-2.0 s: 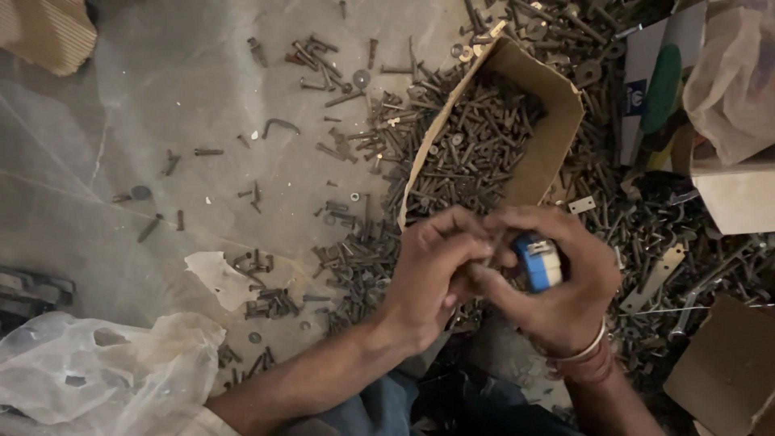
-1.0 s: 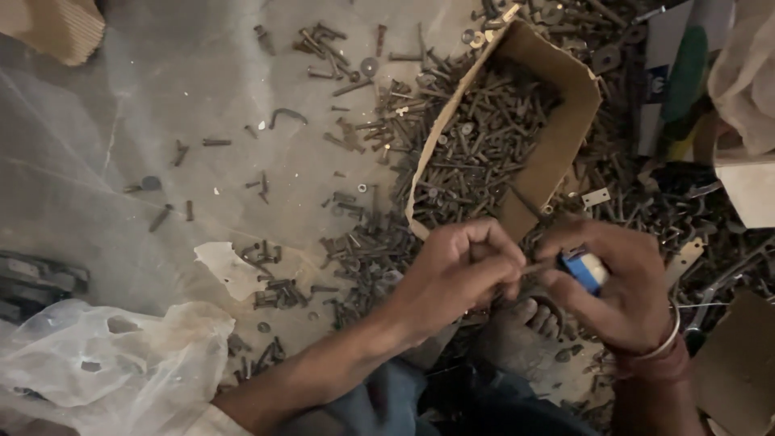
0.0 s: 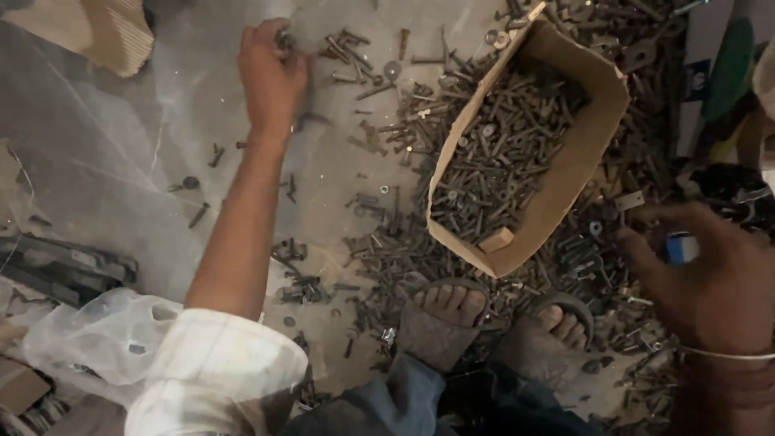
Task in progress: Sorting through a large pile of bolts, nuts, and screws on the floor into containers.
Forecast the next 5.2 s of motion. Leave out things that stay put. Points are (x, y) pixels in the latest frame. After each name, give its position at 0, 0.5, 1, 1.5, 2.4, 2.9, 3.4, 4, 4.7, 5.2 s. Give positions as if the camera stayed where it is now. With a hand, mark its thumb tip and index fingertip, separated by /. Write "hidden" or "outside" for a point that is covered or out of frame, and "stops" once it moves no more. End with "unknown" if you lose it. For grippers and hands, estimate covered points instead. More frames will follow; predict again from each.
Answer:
small blue and white box: (682, 248) (653, 256) (589, 287) (604, 272) (686, 228) (658, 227) (599, 220) (554, 233) (555, 214) (554, 212)
short thick dark bolt: (285, 44) (333, 83) (408, 143) (536, 246) hidden hidden hidden hidden hidden hidden
long dark bolt: hidden hidden hidden hidden hidden hidden (370, 126) (369, 135) (487, 210) (493, 214)
left hand: (298, 55)/(287, 21) (383, 94)/(379, 71) (532, 257)/(546, 220) (540, 275)/(548, 237) (458, 162)/(464, 145) (352, 130)/(357, 119) (354, 145)/(362, 121) (384, 146)/(379, 133) (487, 218)/(487, 203) (482, 222)/(474, 205)
right hand: (627, 236)/(650, 216) (588, 242)/(615, 207) (521, 289)/(542, 226) (541, 261)/(565, 215) (627, 219)/(643, 207) (600, 211)/(619, 202) (538, 206)/(557, 186) (495, 220)/(512, 180) (505, 205)/(509, 191) (504, 208)/(514, 198)

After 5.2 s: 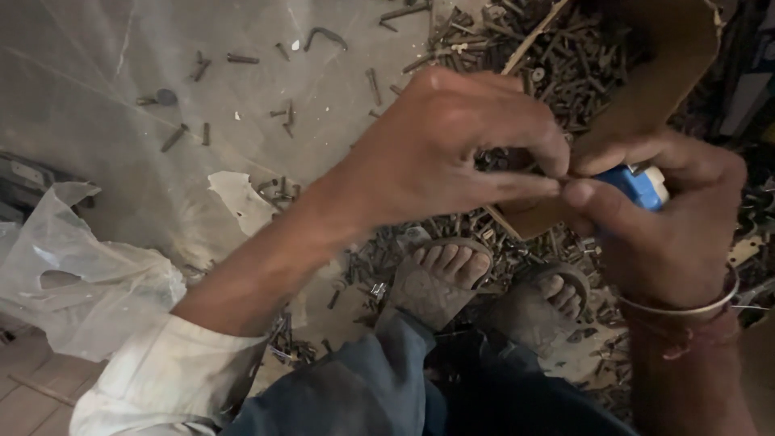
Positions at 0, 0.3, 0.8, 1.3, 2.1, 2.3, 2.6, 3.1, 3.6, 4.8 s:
small blue and white box: (637, 187) (642, 181) (673, 191) (682, 195) (706, 199) (712, 202) (715, 205) (724, 206) (733, 205) hidden
open cardboard box of bolts: (596, 85) (596, 85) (596, 85) (596, 85) (596, 85) (596, 85) (596, 85) (596, 85) (596, 85) (454, 108)
left hand: (556, 188)/(550, 166) (430, 103)/(428, 84) (422, 26)/(435, 9) (428, 34)/(429, 21) (505, 48)/(509, 30) (479, 21)/(489, 6) (435, 22)/outside (434, 44)/(440, 34) (410, 95)/(413, 78) (389, 87)/(374, 61)
right hand: (575, 176)/(587, 165) (562, 173)/(592, 137) (594, 162)/(623, 151) (610, 172)/(639, 158) (634, 173)/(658, 165) (637, 171)/(658, 163) (641, 177)/(655, 169) (650, 176)/(664, 171) (670, 193)/(679, 183) (500, 177)/(498, 169)

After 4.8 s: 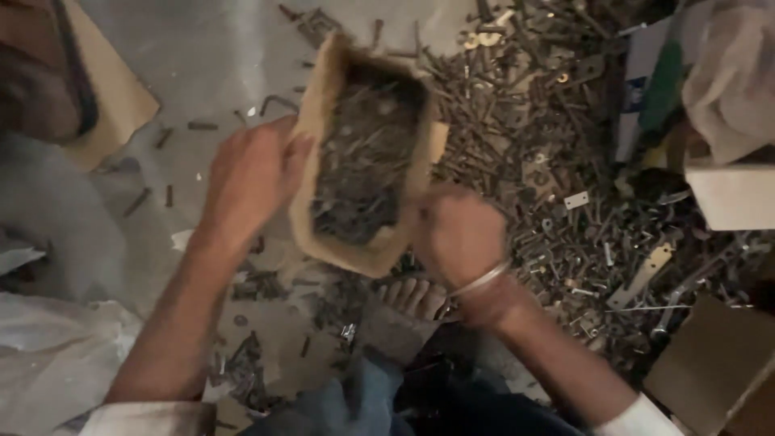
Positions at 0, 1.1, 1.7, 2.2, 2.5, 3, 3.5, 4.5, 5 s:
open cardboard box of bolts: (363, 157) (350, 166) stops
left hand: (311, 143)/(297, 122) (441, 107)/(449, 96) (431, 236)/(437, 234) (450, 59)/(491, 27) (433, 50)/(466, 25) (419, 33)/(423, 30) unknown
right hand: (416, 210)/(416, 203) (560, 156)/(550, 122) (521, 123)/(489, 89) (490, 118)/(470, 104) (506, 122)/(510, 113) (500, 102)/(476, 82) (482, 96)/(468, 69) (492, 73)/(484, 61) (506, 78)/(495, 62)

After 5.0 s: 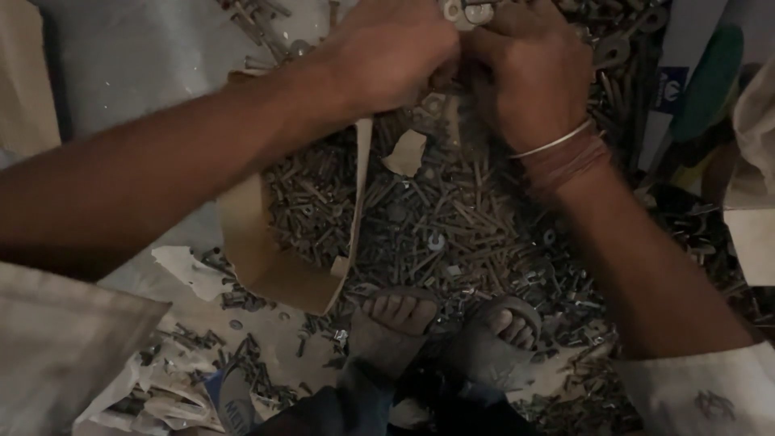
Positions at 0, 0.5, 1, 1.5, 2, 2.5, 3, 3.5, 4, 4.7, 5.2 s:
small blue and white box: hidden hidden (562, 116) (613, 276) (573, 284) (598, 267) (624, 250) (615, 287) (656, 253) hidden hidden
left hand: (426, 63)/(436, 62) (425, 62)/(422, 60) (425, 72)/(428, 71) (508, 162)/(513, 152) (511, 210)/(486, 241) (504, 159)/(561, 133) (502, 157)/(502, 159) (491, 248)/(484, 251) (526, 153)/(520, 152) (559, 134)/(555, 119) (546, 114)/(524, 131)
right hand: (484, 65)/(468, 45) (499, 58)/(476, 44) (525, 102)/(539, 95) (552, 240)/(580, 240) (525, 270)/(552, 241) (524, 273)/(522, 244) (605, 216)/(624, 196) (594, 265)/(595, 240) (620, 224)/(629, 205) (559, 272)/(556, 232) (584, 252)/(550, 211)

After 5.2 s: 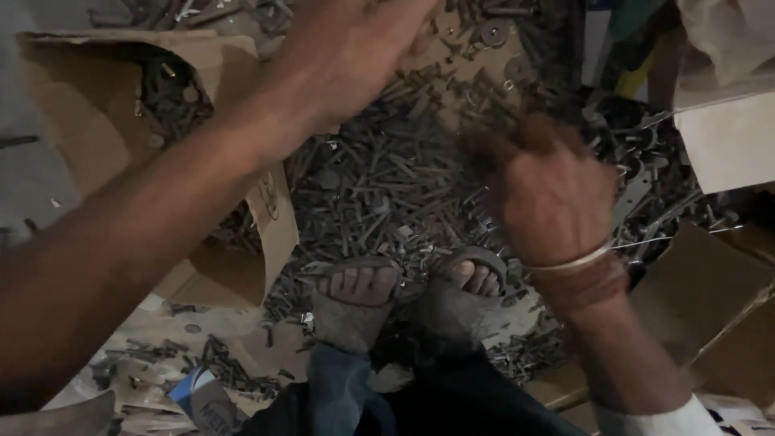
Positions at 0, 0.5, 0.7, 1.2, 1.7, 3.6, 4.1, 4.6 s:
left hand: outside/(418, 30) (432, 26)/(419, 27) (441, 29)/(395, 43) (426, 62)/(385, 62) (166, 251)/(126, 296) outside outside outside
right hand: (507, 160)/(464, 121) (496, 127)/(475, 94) (515, 127)/(503, 98) (494, 105)/(491, 90) (505, 30)/outside (472, 6)/outside outside outside

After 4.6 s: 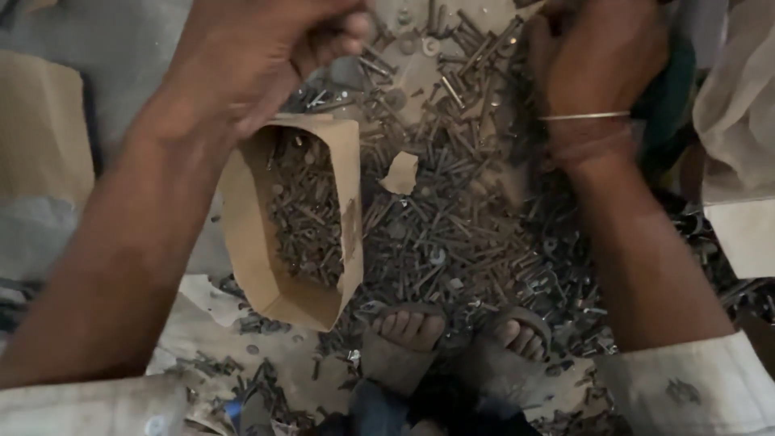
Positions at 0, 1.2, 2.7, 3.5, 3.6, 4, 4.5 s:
small blue and white box: hidden hidden hidden (492, 131) (420, 197) hidden hidden
small torn cardboard scrap: (401, 173) (401, 173) (401, 173) (401, 173) (401, 173) (401, 173) (464, 136)
left hand: (343, 7)/(362, 6) outside/(353, 39) (310, 130)/(295, 129) (313, 102)/(303, 81) (307, 96)/(293, 76) (357, 135)/(364, 110) (339, 129)/(357, 112)
right hand: (543, 26)/(566, 21) (551, 26)/(560, 13) (536, 79)/(545, 60) (455, 121)/(460, 125) (369, 172)/(384, 168) (402, 151)/(391, 137) (467, 179)/(459, 169)

